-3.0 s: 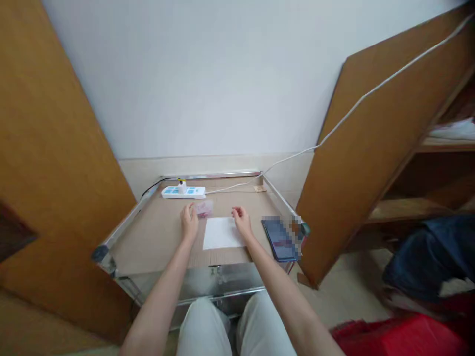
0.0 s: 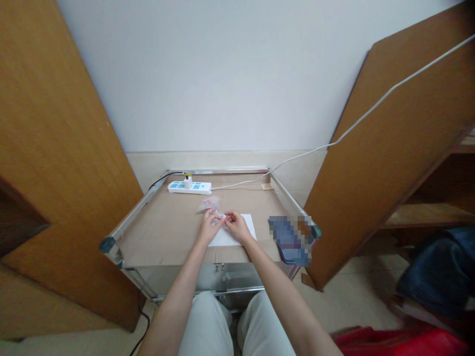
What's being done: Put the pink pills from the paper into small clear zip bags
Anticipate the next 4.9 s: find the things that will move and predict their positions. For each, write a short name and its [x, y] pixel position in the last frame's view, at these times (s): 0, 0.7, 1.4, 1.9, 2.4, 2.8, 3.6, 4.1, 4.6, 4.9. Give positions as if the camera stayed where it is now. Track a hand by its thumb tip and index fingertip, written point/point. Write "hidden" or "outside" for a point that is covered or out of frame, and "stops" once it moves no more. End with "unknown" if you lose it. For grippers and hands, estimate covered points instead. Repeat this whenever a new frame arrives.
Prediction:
left hand: [222, 220]/[222, 220] [218, 221]/[217, 223] [221, 224]/[223, 211] [223, 228]/[225, 212] [229, 231]/[226, 214] [226, 228]/[223, 214] [224, 230]/[222, 216] [223, 231]/[225, 216] [221, 229]/[220, 214] [225, 222]/[220, 208]
right hand: [226, 221]/[225, 216] [229, 222]/[225, 220] [223, 221]/[221, 220] [224, 220]/[222, 220] [225, 219]/[223, 222] [238, 209]/[234, 210] [234, 208]/[225, 208] stops

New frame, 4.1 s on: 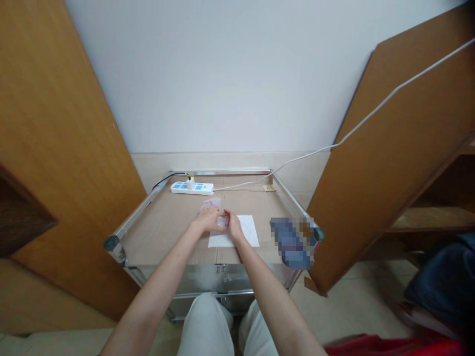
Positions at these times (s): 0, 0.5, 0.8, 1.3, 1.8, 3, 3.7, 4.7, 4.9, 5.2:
small clear zip bag: [222, 221] [220, 220] [220, 217] [219, 213] [216, 214] [219, 223] [218, 223] [217, 219] [217, 215] [221, 208]
left hand: [224, 232]/[226, 217] [222, 230]/[221, 215] [226, 223]/[222, 209] [226, 219]/[217, 207] [223, 220]/[213, 206] [220, 216]/[222, 215] [217, 214]/[220, 213] [211, 211]/[216, 211] [205, 213]/[210, 213] [213, 224]/[212, 221]
right hand: [231, 210]/[223, 210] [233, 210]/[224, 210] [232, 210]/[223, 210] [233, 212]/[224, 211] [225, 214]/[224, 214] [223, 216]/[223, 216] [225, 214]/[223, 214] [226, 216]/[225, 214] [229, 214]/[227, 211] [232, 210]/[231, 207]

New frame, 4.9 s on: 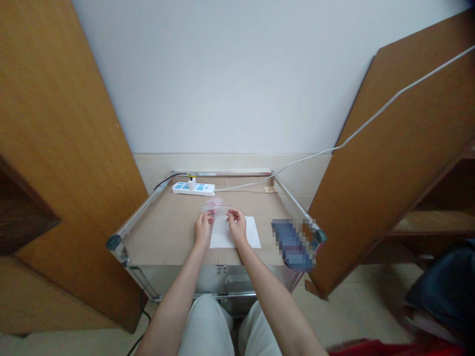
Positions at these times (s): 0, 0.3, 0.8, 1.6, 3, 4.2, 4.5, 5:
small clear zip bag: [219, 216] [223, 209] [248, 203] [251, 208] stops
small clear zip bag: hidden hidden hidden hidden [211, 207] [219, 218] [216, 221] [214, 221]
left hand: [208, 214]/[212, 213] [215, 225]/[214, 222] [213, 224]/[213, 222] [212, 224]/[213, 223] [206, 205]/[208, 204] [205, 214]/[204, 214] [204, 215]/[203, 216] [216, 221]/[213, 218]
right hand: [231, 215]/[229, 212] [234, 211]/[233, 208] [258, 202]/[254, 199] [258, 209]/[254, 205] [244, 216]/[238, 213] [230, 217]/[227, 218] [227, 220]/[225, 221] [223, 223]/[222, 224]

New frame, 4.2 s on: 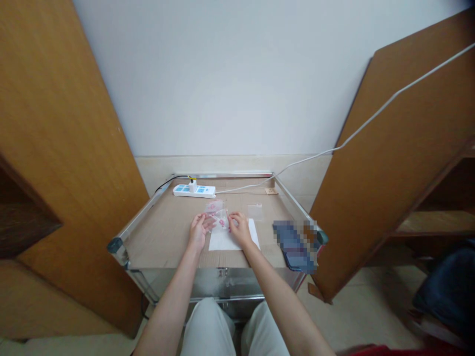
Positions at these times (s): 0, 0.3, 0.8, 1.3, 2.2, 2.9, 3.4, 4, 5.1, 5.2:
left hand: [206, 216]/[205, 217] [205, 217]/[204, 218] [217, 223]/[214, 220] [218, 223]/[218, 223] [217, 226]/[216, 228] [215, 224]/[216, 226] [213, 221]/[215, 222] [221, 231]/[218, 215] [225, 230]/[224, 213] [225, 231]/[223, 212]
right hand: [230, 219]/[228, 220] [227, 221]/[226, 223] [224, 225]/[223, 226] [223, 226]/[222, 226] [221, 228]/[222, 229] [224, 227]/[221, 224] [226, 224]/[219, 221] [225, 223]/[221, 219] [228, 223]/[222, 222] [229, 223]/[223, 224]

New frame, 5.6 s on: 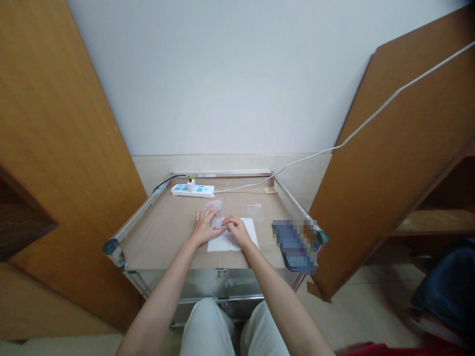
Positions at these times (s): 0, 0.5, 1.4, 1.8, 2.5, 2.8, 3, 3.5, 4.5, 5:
left hand: [223, 229]/[221, 212] [223, 230]/[223, 213] [223, 231]/[222, 215] [222, 235]/[222, 218] [226, 237]/[228, 220] [226, 237]/[228, 220] [224, 237]/[224, 220] [226, 230]/[222, 213] [227, 222]/[218, 207] [218, 217]/[218, 215]
right hand: [229, 224]/[223, 227] [227, 224]/[222, 229] [237, 214]/[230, 211] [235, 211]/[228, 209] unknown

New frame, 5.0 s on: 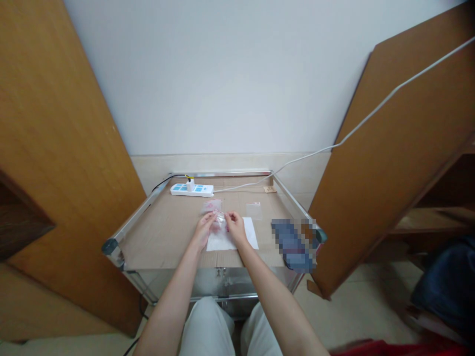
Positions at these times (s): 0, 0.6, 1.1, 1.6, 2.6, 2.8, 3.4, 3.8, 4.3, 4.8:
small clear zip bag: [219, 222] [219, 226] [218, 229] [218, 233] [219, 232] [219, 232] [218, 231] [216, 226] [217, 222] [241, 203]
left hand: [217, 216]/[218, 215] [216, 218]/[219, 217] [220, 220]/[220, 219] [220, 221]/[219, 220] [218, 219]/[219, 218] [218, 219]/[218, 218] [215, 217]/[219, 216] [210, 213]/[213, 212] [208, 213]/[213, 213] [206, 213]/[214, 215]
right hand: [227, 215]/[225, 217] [227, 216]/[225, 219] [224, 218]/[223, 220] [222, 220]/[222, 222] [224, 217]/[221, 219] [224, 217]/[220, 219] [226, 216]/[221, 220] [224, 219]/[223, 216] [227, 217]/[224, 214] [248, 204]/[247, 200]

